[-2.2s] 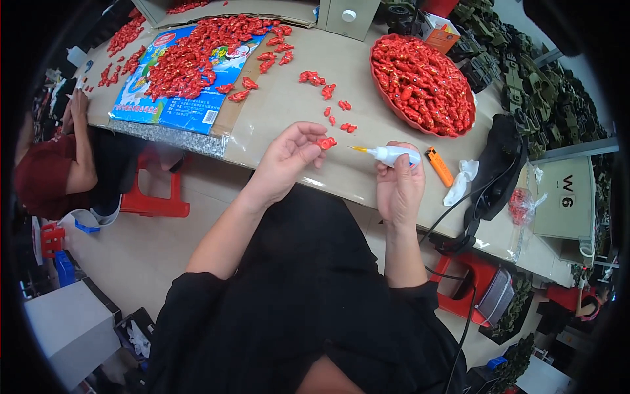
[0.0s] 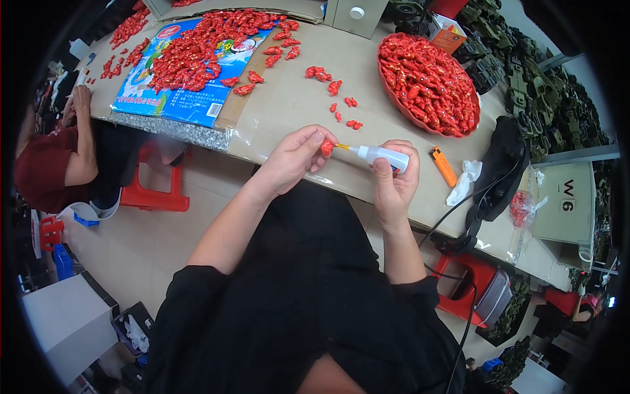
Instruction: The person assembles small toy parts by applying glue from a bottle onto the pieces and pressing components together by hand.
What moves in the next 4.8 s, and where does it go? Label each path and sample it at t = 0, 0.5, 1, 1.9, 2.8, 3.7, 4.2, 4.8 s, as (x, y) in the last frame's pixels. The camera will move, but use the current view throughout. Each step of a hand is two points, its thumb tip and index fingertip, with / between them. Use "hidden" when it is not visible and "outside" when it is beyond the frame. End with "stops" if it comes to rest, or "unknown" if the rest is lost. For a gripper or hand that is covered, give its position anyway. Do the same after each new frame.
white glue bottle with yellow nozzle: (384, 158) (383, 157) hidden hidden (382, 141) (334, 183) (232, 208) (237, 223)
orange lighter: (444, 166) (444, 166) (444, 166) (444, 166) (444, 166) (435, 159) (247, 190) (234, 197)
left hand: (323, 133)/(336, 144) (323, 133)/(336, 145) (323, 133)/(336, 145) (321, 136)/(335, 140) (321, 131)/(332, 140) (330, 180)/(336, 185) (234, 209)/(240, 209) (238, 224)/(242, 227)

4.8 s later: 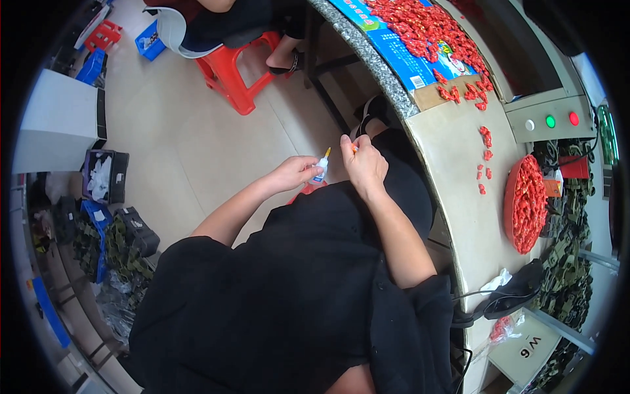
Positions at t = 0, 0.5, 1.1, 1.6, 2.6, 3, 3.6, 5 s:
white glue bottle with yellow nozzle: (321, 168) (323, 172) (323, 172) (323, 172) (323, 173) (323, 174) (322, 173) (373, 162)
orange lighter: (354, 150) (352, 152) hidden hidden hidden hidden hidden (497, 249)
left hand: (324, 170)/(320, 175) (325, 173)/(320, 178) (326, 175)/(322, 179) (325, 175)/(322, 178) (325, 176)/(320, 177) (325, 177)/(320, 178) (324, 176)/(320, 178) (372, 162)/(374, 163)
right hand: (348, 139)/(359, 149) (347, 145)/(358, 151) (346, 148)/(357, 153) (345, 149)/(357, 153) (348, 148)/(358, 153) (347, 150)/(358, 154) (346, 150)/(357, 155) (492, 252)/(500, 249)

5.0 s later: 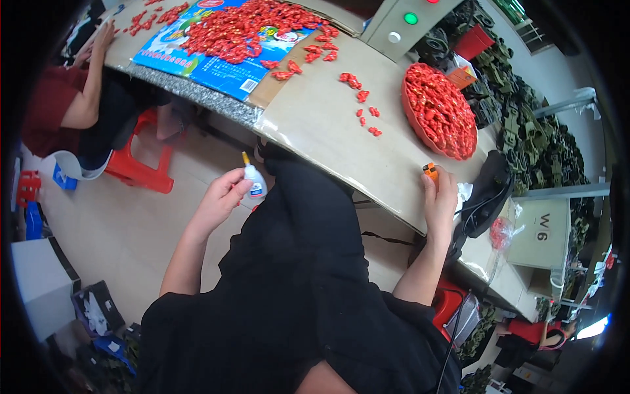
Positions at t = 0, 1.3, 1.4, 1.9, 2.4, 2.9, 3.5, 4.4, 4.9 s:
white glue bottle with yellow nozzle: (254, 181) (416, 158) (415, 158) (411, 159) (410, 202) (417, 203) (413, 165) (407, 156) (405, 157)
red and gold toy body: hidden (364, 126) (365, 126) (359, 127) (357, 130) (356, 125) (355, 137) stops
left hand: (252, 183)/(258, 181) (361, 125)/(371, 120) (363, 128)/(370, 122) (357, 132)/(363, 125) (357, 138)/(360, 123) (362, 138)/(360, 122) (362, 149)/(353, 136) (362, 151)/(355, 134) unknown
right hand: (430, 178)/(437, 170) (429, 162)/(420, 151) (430, 160)/(421, 151) (427, 159)/(419, 152) (436, 194)/(406, 184) (442, 199)/(414, 188) (428, 167)/(418, 158) (410, 157)/(413, 149) (406, 159)/(411, 150)

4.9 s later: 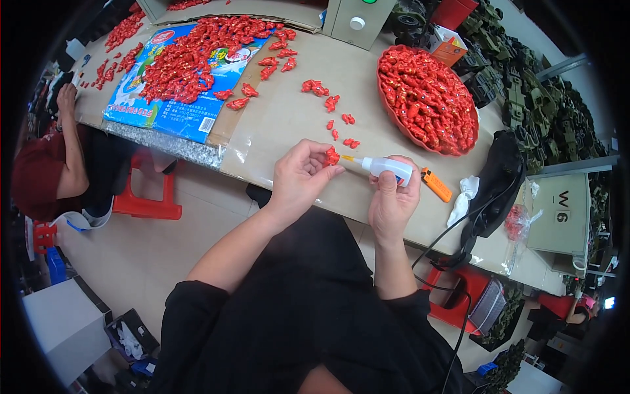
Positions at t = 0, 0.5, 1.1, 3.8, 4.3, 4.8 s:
red and gold toy body: (332, 156) (333, 156) (332, 154) (320, 152) (324, 154) (325, 154)

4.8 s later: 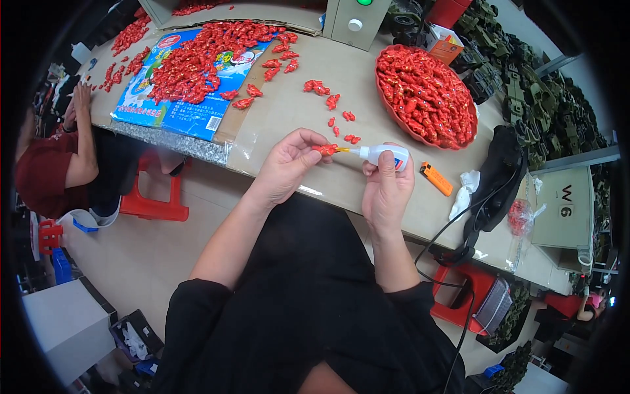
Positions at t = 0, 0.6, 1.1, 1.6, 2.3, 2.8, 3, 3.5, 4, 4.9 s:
white glue bottle with yellow nozzle: (385, 156) (393, 152) (399, 149) (411, 164) stops
red and gold toy body: (326, 150) (326, 148) (325, 147) (322, 145) (323, 149) (333, 158) (341, 167) (345, 179) stops
small red toy part: (355, 140) (355, 140) (355, 140) (355, 140) (349, 138) (361, 169) (368, 169) (360, 179) (355, 181) (352, 183)

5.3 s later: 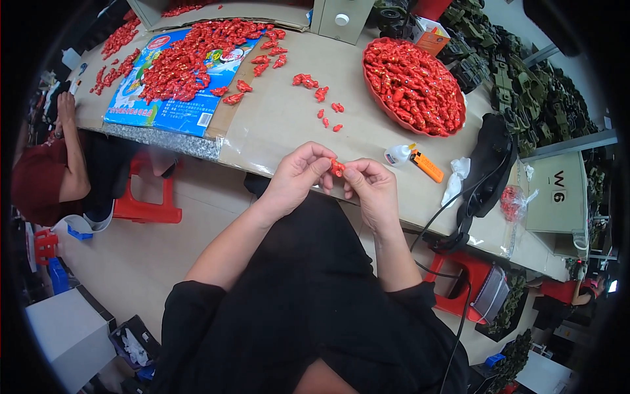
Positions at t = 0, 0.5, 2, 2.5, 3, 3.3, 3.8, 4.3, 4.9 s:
left hand: (330, 161)/(335, 162) (332, 168)/(344, 162) (333, 178)/(344, 169) (331, 179)/(343, 170) (335, 174)/(344, 166) (337, 171)/(346, 165) (333, 171)/(343, 165) (330, 175)/(342, 170) (330, 176)/(342, 171)
right hand: (348, 168)/(346, 169) (348, 170)/(345, 170) (342, 180)/(343, 179) unknown

